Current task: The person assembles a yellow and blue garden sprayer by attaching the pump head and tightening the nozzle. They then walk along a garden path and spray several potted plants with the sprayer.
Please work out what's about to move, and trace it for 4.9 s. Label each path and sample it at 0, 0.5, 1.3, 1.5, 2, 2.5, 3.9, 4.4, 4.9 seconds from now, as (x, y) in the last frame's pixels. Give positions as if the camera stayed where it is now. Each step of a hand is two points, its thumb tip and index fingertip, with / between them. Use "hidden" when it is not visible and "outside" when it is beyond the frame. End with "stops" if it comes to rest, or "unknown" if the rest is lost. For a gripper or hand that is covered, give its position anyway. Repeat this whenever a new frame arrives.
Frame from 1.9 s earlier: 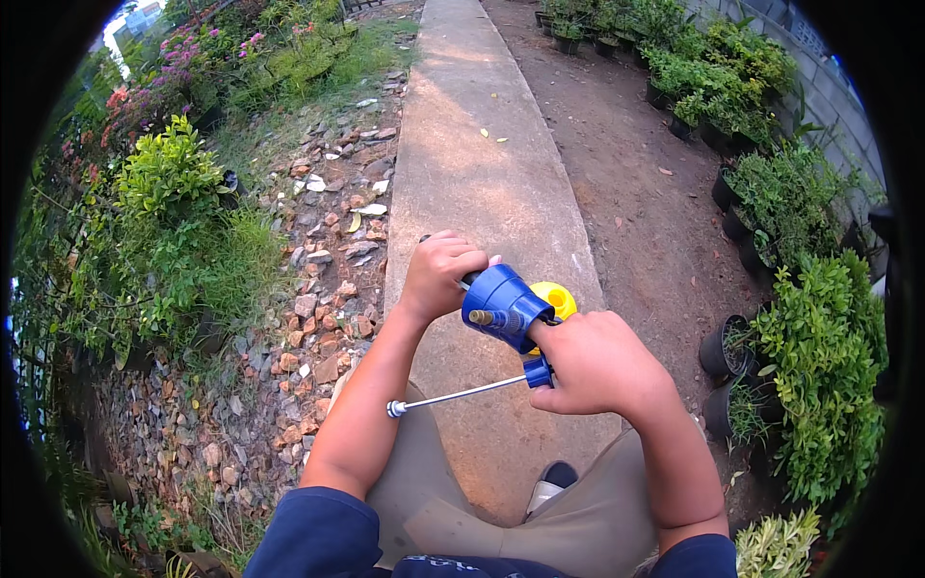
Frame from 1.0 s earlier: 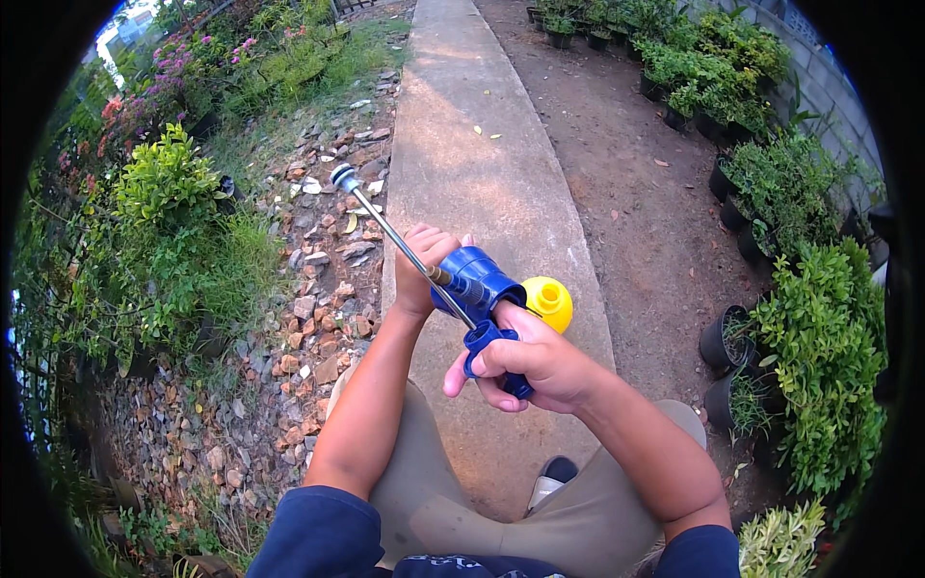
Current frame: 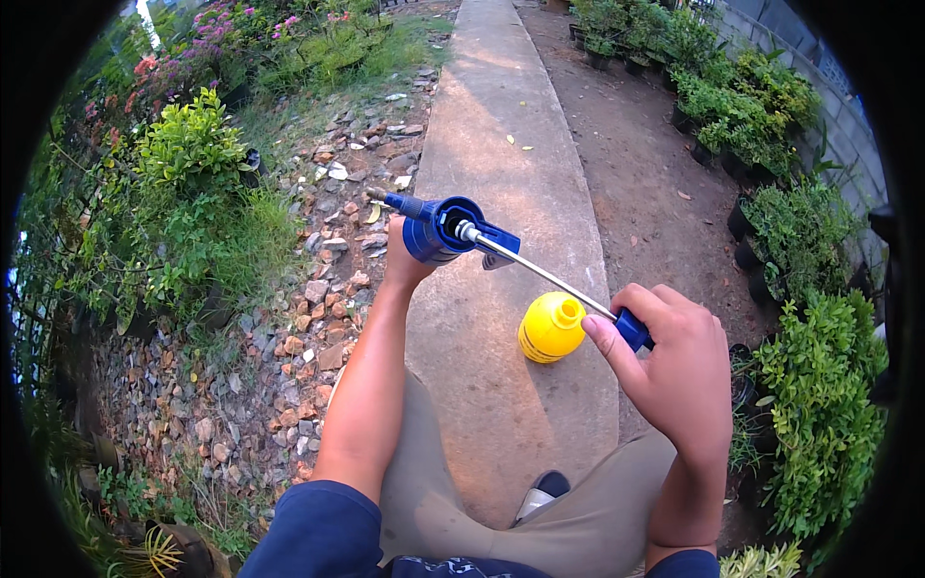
blue sprayer pump head: (441, 231) (480, 274) (460, 259) (463, 259) (468, 273) (478, 279) (479, 284) (486, 287) (516, 321)
metal plunger rod with blue knob: (564, 286) (590, 317) (592, 294) (590, 293) (585, 323) (600, 331) (624, 347) (623, 352) (608, 355)
left hand: (459, 237)/(454, 217) (460, 261)/(456, 255) (468, 266)/(463, 252) (472, 266)/(469, 247) (463, 269)/(457, 259) (474, 283)/(467, 275) (478, 276)/(470, 270) (485, 285)/(482, 274) (494, 303)/(498, 295)
right hand: (595, 324)/(627, 319) (630, 347)/(639, 332) (636, 313)/(650, 314) (633, 315)/(648, 318) (621, 344)/(640, 353) (639, 360)/(658, 368) (663, 373)/(668, 372) (659, 373)/(670, 380) (614, 360)/(618, 362)

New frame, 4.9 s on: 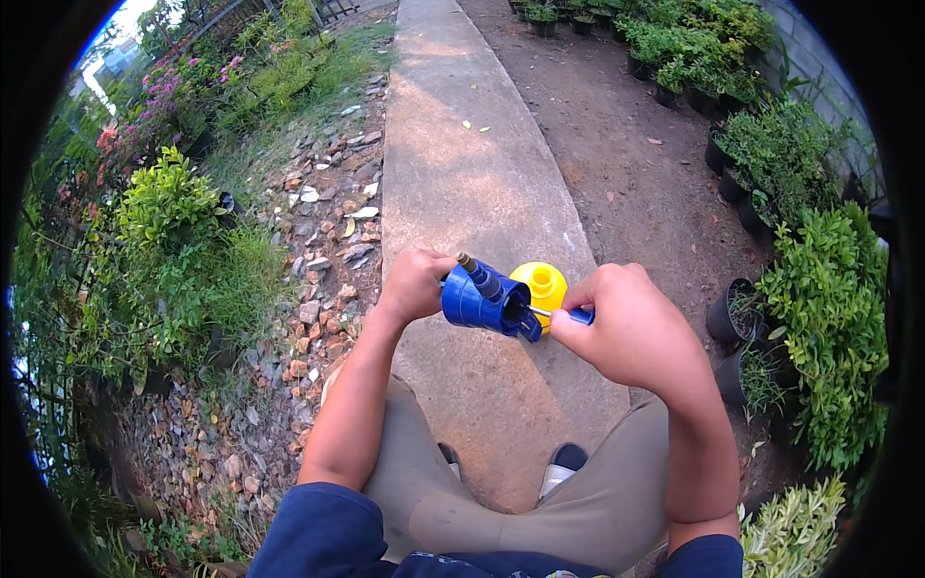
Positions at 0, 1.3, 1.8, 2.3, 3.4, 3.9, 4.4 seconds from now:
blue sprayer pump head: (481, 299) (490, 300) (486, 302) (485, 299) (519, 272) (505, 245) (512, 248)
metal plunger rod with blue knob: (561, 314) hidden hidden hidden (567, 262) (533, 187) (534, 179)
left hand: (456, 286)/(457, 277) (479, 287)/(477, 280) (480, 291)/(482, 278) (478, 290)/(483, 277) (499, 292)/(495, 277) (519, 292)/(521, 268) (529, 296)/(533, 276)
right hand: (565, 318)/(576, 319) (533, 273)/(554, 273) (528, 281)/(553, 281) (532, 280)/(558, 282) (566, 301)/(562, 230) (534, 231)/(536, 196) (533, 224)/(544, 215)

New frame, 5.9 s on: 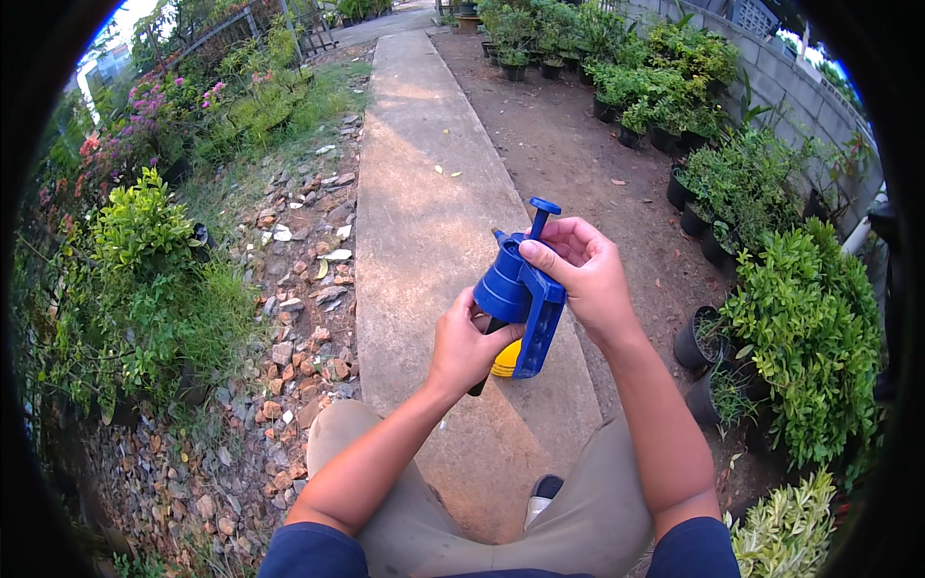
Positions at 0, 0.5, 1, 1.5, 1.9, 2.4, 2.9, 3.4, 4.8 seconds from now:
blue sprayer pump head: (512, 288) (504, 282) (511, 277) (499, 267) (445, 232) (439, 249) (438, 244) (440, 251) (456, 275)
metal plunger rod with blue knob: (539, 221) (537, 221) (539, 217) (521, 207) (421, 170) (385, 184) (383, 197) (383, 205) (388, 223)
left hand: (521, 321)/(511, 295) (509, 304)/(499, 283) (515, 303)/(504, 290) (501, 291)/(469, 254) (468, 260)/(457, 245) (455, 318)/(404, 186) (455, 277)/(415, 200) (460, 279)/(416, 210) (485, 317)/(443, 220)
right hand: (524, 245)/(537, 233) (537, 254)/(528, 219) (549, 247)/(534, 207) (537, 250)/(529, 206) (474, 322)/(484, 297) (489, 324)/(490, 300) (491, 316)/(500, 287) (485, 320)/(496, 294) (490, 330)/(508, 300)

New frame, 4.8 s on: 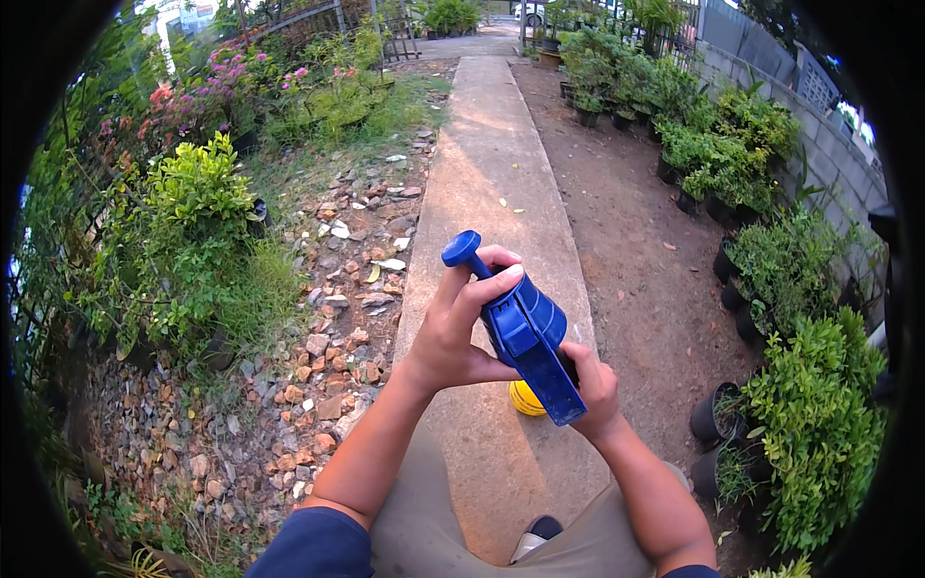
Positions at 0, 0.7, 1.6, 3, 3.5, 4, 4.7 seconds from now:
blue sprayer pump head: (520, 318) (504, 300) (475, 284) (458, 278) (462, 275) (465, 276) (472, 280)
metal plunger rod with blue knob: (470, 257) (474, 242) (443, 258) (424, 248) stops
left hand: (539, 360)/(528, 272) (515, 327)/(495, 264) (491, 288)/(457, 262) (478, 286)/(447, 256) (479, 288)/(453, 256) (485, 292)/(456, 255) (492, 298)/(460, 261)
right hand: (536, 371)/(558, 348) (518, 378)/(523, 366) (542, 344)/(554, 353) (520, 356)/(533, 356) (521, 354)/(516, 365) (527, 340)/(522, 356) (518, 358)/(537, 348)

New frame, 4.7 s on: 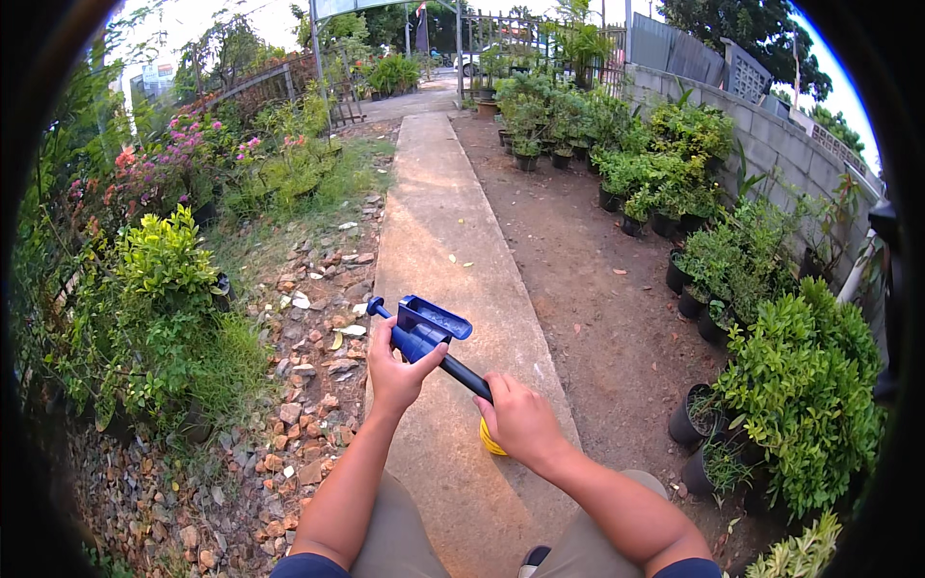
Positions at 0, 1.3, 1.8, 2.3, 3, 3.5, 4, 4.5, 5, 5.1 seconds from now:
blue sprayer pump head: (421, 334) (426, 349) (433, 348) (439, 345) (469, 338) (515, 363) (523, 375) (526, 397) (522, 389) (520, 393)
metal plunger rod with blue knob: (379, 309) (380, 304) (380, 303) (399, 293) (448, 279) (525, 344) (530, 347) (546, 390) (533, 362) (527, 369)
left hand: (442, 348)/(409, 319) (457, 361)/(411, 321) (462, 366)/(415, 321) (471, 376)/(410, 307) (487, 369)/(494, 350) (524, 380)/(531, 363) (528, 396)/(534, 382) (523, 416)/(531, 399) (520, 417)/(515, 390) (514, 426)/(507, 389)
right hand: (472, 397)/(488, 386) (458, 408)/(482, 419) (460, 403)/(478, 396) (461, 393)/(476, 411) (484, 409)/(494, 381) (509, 377)/(513, 368) (512, 409)/(513, 393) (548, 363)/(541, 369) (522, 405)/(533, 365) (521, 408)/(531, 369)

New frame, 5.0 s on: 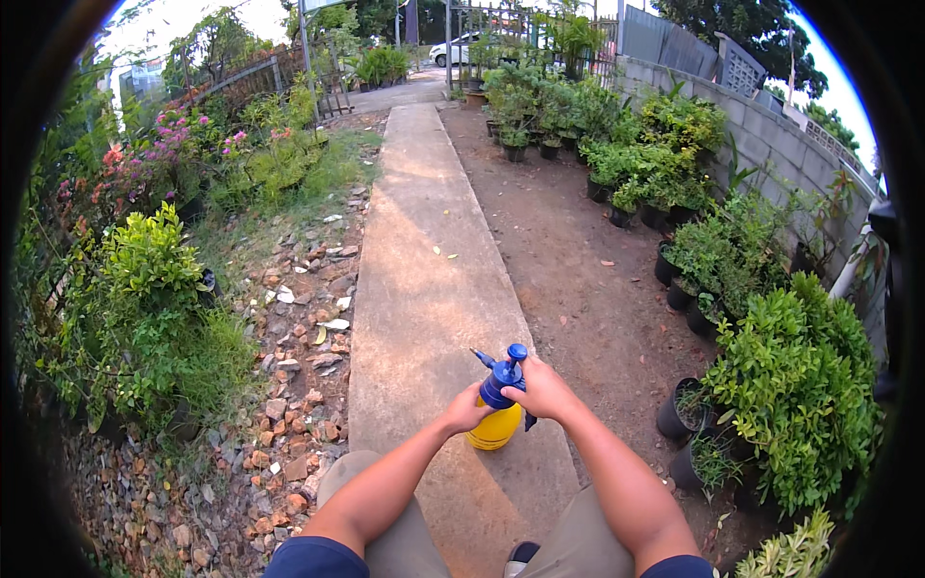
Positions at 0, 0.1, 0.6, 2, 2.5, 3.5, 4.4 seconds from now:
metal plunger rod with blue knob: (515, 357) (508, 364) (501, 378) stops
left hand: (502, 413)/(497, 385) (496, 422)/(489, 384) (497, 416)/(494, 381) (462, 406)/(463, 397) (443, 422)/(452, 401) (434, 422)/(440, 403) (445, 433)/(451, 414)
right hand: (502, 401)/(514, 360) (501, 404)/(512, 364) (486, 413)/(509, 387) (484, 404)/(506, 406) (516, 409)/(523, 353) (487, 416)/(513, 418) (496, 413)/(510, 359)

